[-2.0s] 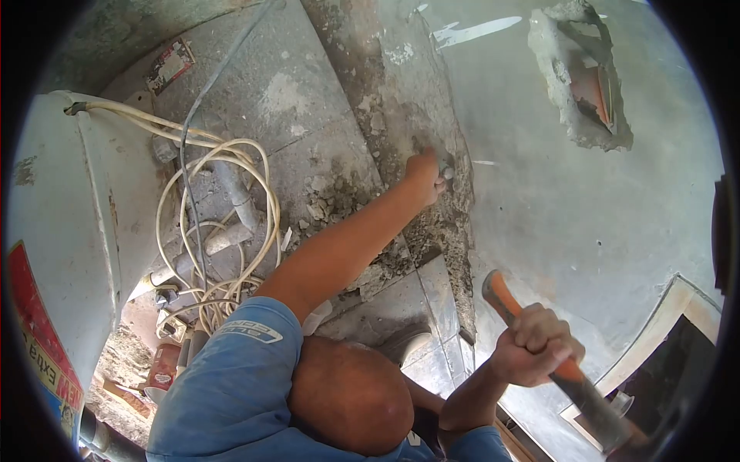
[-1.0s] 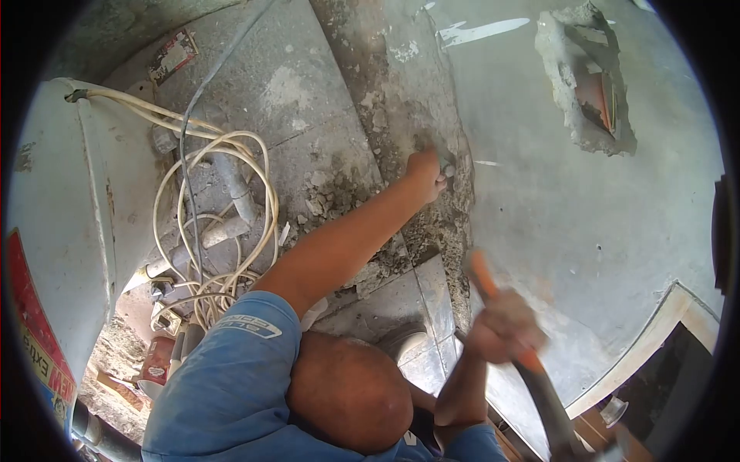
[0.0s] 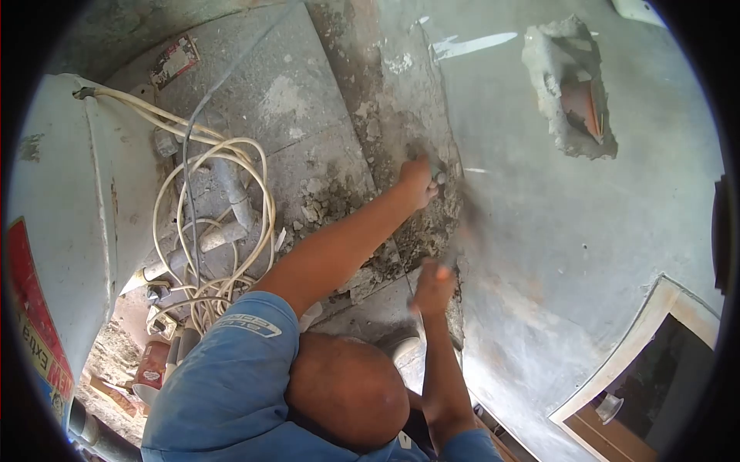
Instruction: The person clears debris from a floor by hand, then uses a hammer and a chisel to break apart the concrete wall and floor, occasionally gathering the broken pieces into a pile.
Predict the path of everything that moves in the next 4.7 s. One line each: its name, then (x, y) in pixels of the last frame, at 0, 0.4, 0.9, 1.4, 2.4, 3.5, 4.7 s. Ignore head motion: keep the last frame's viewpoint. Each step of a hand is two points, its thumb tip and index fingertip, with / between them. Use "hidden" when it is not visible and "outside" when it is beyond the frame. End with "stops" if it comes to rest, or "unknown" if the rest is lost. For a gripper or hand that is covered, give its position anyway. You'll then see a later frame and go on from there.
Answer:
claw hammer with orange and black handle: (451, 252) (529, 366) (493, 318) (563, 390) (557, 377) (442, 247) (582, 349)
metal chisel with green grip: (437, 174) (437, 174) (437, 175) (410, 194) (423, 188) (429, 183) (432, 181)
left hand: (425, 156)/(428, 167) (425, 158)/(428, 167) (424, 154)/(431, 166) (413, 172)/(413, 184) (418, 164)/(421, 176) (421, 161)/(423, 174) (423, 161)/(422, 173)
right hand: (438, 271)/(436, 285) (501, 308)/(483, 316) (469, 297)/(459, 307) (571, 362)/(550, 366) (508, 332)/(501, 329) (439, 289)/(437, 298) (542, 309)/(524, 320)

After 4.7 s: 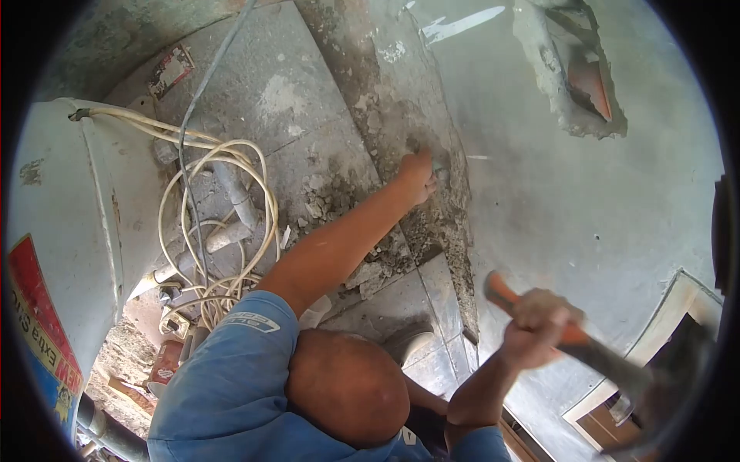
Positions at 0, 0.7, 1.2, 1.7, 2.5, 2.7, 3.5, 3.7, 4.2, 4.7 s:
claw hammer with orange and black handle: (592, 352) (455, 247) (449, 237) (448, 241) (477, 320) (497, 319) (468, 303) (466, 306) (476, 323) (478, 319)
metal chisel with green grip: (437, 171) (436, 171) (436, 168) (433, 177) (387, 195) (380, 199) (390, 193) (392, 155) (409, 154) (387, 152)
left hand: (427, 150)/(426, 163) (427, 151)/(429, 162) (427, 148)/(429, 160) (426, 150)/(426, 163) (408, 175)/(396, 170) (403, 178)/(393, 177) (391, 212)/(390, 204) (397, 179)/(397, 166) (418, 165)/(423, 155) (400, 161)/(403, 153)
right hand: (549, 308)/(530, 319) (447, 273)/(445, 290) (441, 265)/(441, 278) (433, 264)/(436, 278) (478, 336)/(483, 339) (500, 346)/(500, 343) (468, 332)/(463, 323) (465, 330)/(462, 326) (468, 344)/(473, 347) (469, 336)/(473, 340)

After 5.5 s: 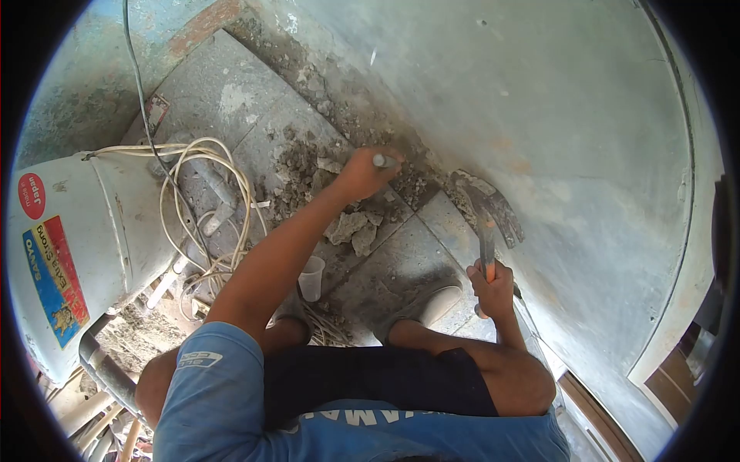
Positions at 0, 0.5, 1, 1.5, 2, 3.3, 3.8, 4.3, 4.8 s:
claw hammer with orange and black handle: (487, 240) (494, 226) (463, 205) (498, 254) (487, 275) (418, 296) (441, 278) (420, 287) (434, 283)
metal chisel with green grip: (382, 161) (394, 130) (397, 135) (408, 198) (413, 219) (412, 200) (418, 197) stops
left hand: (397, 167)/(398, 158) (404, 141)/(402, 129) (403, 150)/(398, 135) (410, 199)/(420, 187) (424, 232)/(427, 215) (430, 175)/(427, 186) (430, 175)/(428, 183) stops
right hand: (470, 271)/(474, 275) (478, 265)/(485, 257) (463, 247)/(479, 224) (481, 281)/(483, 271) (470, 294)/(477, 284) (443, 295)/(449, 294) (456, 288)/(460, 281) (447, 290)/(451, 281) (452, 286)/(453, 279)

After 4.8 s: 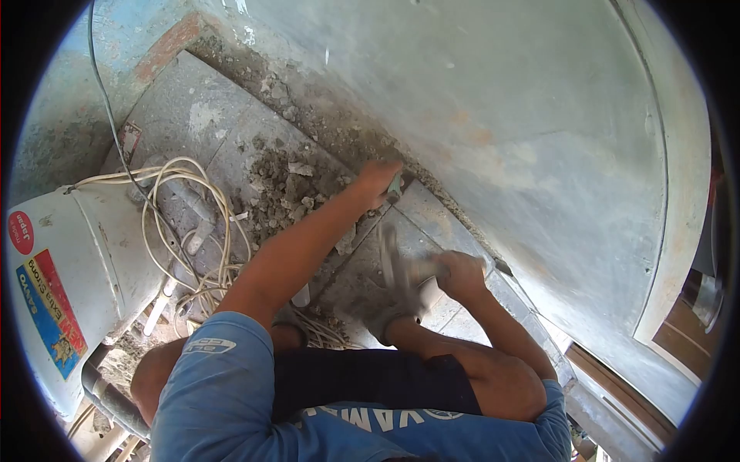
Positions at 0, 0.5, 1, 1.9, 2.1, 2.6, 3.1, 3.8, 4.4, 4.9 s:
claw hammer with orange and black handle: (419, 270) (439, 288) (473, 283) (443, 234) (478, 278) (466, 254) (503, 277) (458, 222) (532, 307) (513, 294)
metal chisel with green grip: (394, 186) (397, 186) (409, 182) (417, 177) (413, 182) (413, 184) (424, 181) (416, 167) stops
left hand: (401, 160)/(401, 170) (400, 164)/(400, 172) (406, 160)/(408, 167) (407, 158)/(412, 164) (406, 158)/(412, 165) (405, 162)/(409, 170) (405, 160)/(408, 168) (400, 154)/(410, 154) stops
right hand: (437, 271)/(437, 264) (445, 275)/(451, 269) (452, 270)/(457, 259) (448, 253)/(450, 252) (448, 256)/(450, 250) (454, 255)/(461, 256) (464, 255)/(471, 265) (451, 248)/(462, 252) (492, 265)/(489, 265) (455, 249)/(458, 258)

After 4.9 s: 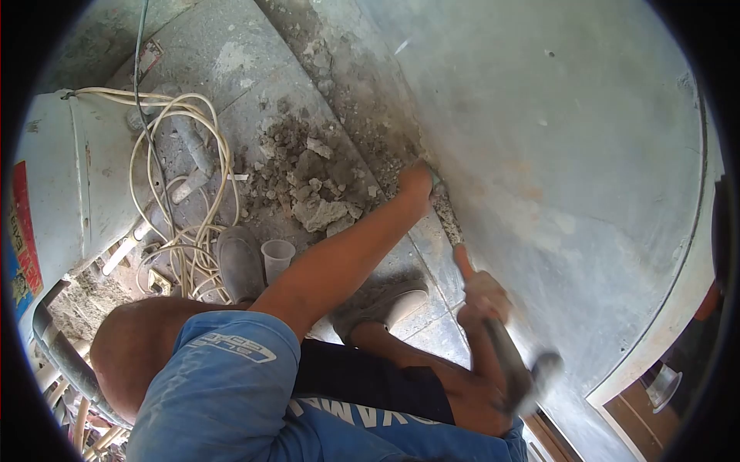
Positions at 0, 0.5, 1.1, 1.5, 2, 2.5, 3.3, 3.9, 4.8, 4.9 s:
claw hammer with orange and black handle: (501, 337) (470, 277) (467, 247) (449, 238) (518, 334) (468, 279) (530, 347) (503, 332) (467, 243) (472, 243)
metal chisel with green grip: (435, 181) (436, 180) (434, 179) (433, 178) (418, 175) (424, 170) (427, 163) (430, 161) (401, 188) (403, 190)
left hand: (423, 162)/(430, 165) (423, 161)/(432, 168) (422, 162)/(429, 167) (418, 154)/(429, 160) (417, 165)/(418, 170) (418, 150)/(423, 158) (417, 147)/(426, 154) (416, 142)/(424, 152) (403, 165)/(404, 174) (406, 167)/(404, 175)
right hand: (460, 281)/(458, 289) (446, 264)/(451, 272) (440, 265)/(448, 262) (442, 258)/(446, 268) (488, 290)/(487, 300) (442, 261)/(449, 259) (487, 293)/(477, 295) (458, 270)/(459, 275) (440, 261)/(447, 267) (443, 262)/(449, 272)

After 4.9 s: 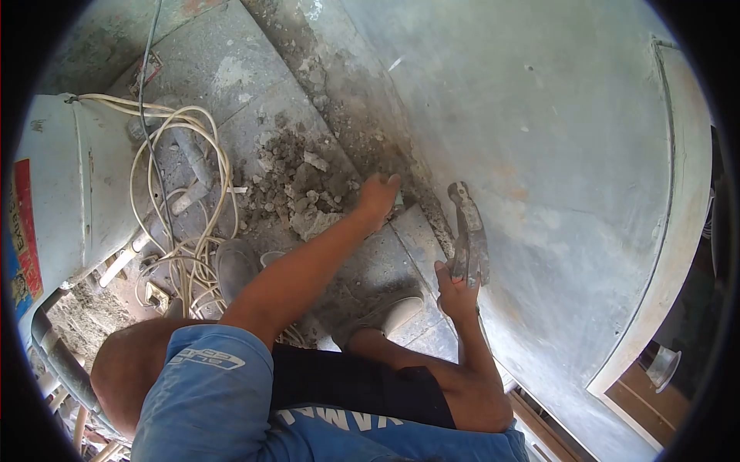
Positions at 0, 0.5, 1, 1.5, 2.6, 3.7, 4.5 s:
claw hammer with orange and black handle: (465, 246) (472, 254) (464, 252) (478, 317) (438, 235) (457, 244) (465, 275)
metal chisel with green grip: (397, 200) (383, 175) (395, 188) (409, 196) (412, 185) (411, 197) (415, 192)
left hand: (399, 178)/(397, 185) (391, 168)/(386, 175) (404, 190)/(391, 187) (407, 170)/(413, 182) (409, 164)/(419, 170) (405, 174)/(414, 184) (410, 174)/(419, 185)
right hand: (438, 265)/(444, 275) (443, 272)/(447, 280) (438, 272)/(442, 270) (445, 289)/(450, 290) (434, 262)/(440, 264) (441, 265)/(444, 261) (445, 278)/(454, 276)

